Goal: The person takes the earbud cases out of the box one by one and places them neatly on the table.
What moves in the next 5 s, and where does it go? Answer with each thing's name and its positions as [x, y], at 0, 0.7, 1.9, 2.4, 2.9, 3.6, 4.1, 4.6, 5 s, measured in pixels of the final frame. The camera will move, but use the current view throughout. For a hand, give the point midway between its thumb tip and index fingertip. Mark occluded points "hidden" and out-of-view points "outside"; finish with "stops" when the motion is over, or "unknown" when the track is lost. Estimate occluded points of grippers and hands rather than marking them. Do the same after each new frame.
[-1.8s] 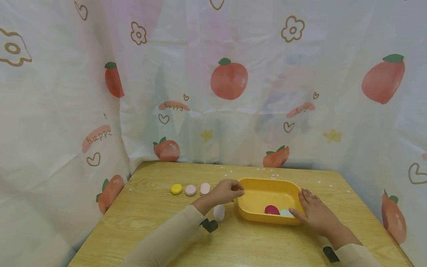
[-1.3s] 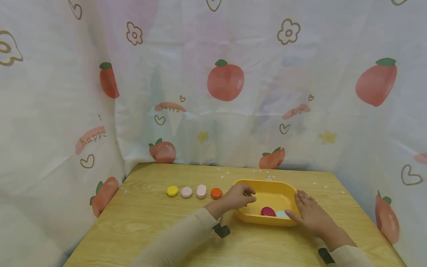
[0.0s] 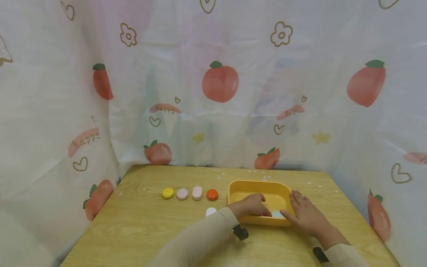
round magenta earbud case: [265, 213] [267, 213] [254, 204] [249, 199] [237, 198] [213, 200] [202, 204] [197, 210] [193, 214]
left hand: [275, 208] [276, 211] [265, 203] [259, 196] [248, 196] [225, 197] [213, 201] [209, 205] [204, 209]

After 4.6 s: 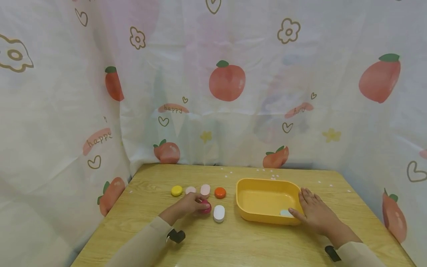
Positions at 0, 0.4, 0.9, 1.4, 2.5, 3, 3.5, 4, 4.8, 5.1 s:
left hand: [217, 203] [212, 207] [213, 210] [214, 210] [227, 188] [246, 185] [267, 193] [280, 194] [290, 199] [294, 202]

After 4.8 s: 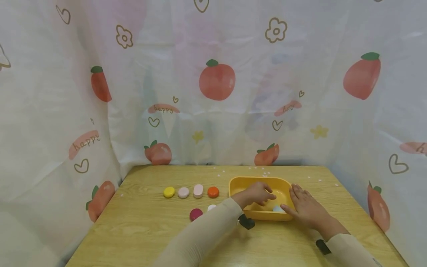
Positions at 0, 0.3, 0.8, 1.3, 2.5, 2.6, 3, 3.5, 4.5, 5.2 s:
pale blue earbud case: [278, 210] [278, 210] [278, 210] hidden [275, 201] [272, 199] [265, 195] [256, 192] [235, 191] [218, 194]
left hand: [281, 195] [285, 198] [290, 203] [291, 207] [283, 198] [281, 196] [274, 194] [265, 190] [244, 187] [227, 191]

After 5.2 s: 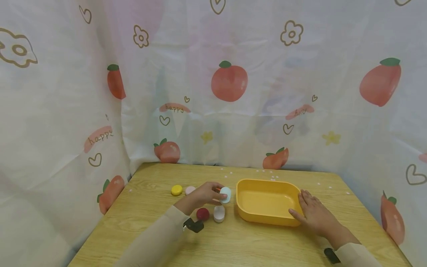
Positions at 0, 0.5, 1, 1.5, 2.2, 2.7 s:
pale blue earbud case: [225, 195] [214, 197] [203, 200] [193, 205] [187, 207] [187, 210]
left hand: [234, 192] [223, 195] [212, 197] [203, 200] [198, 204] [197, 206]

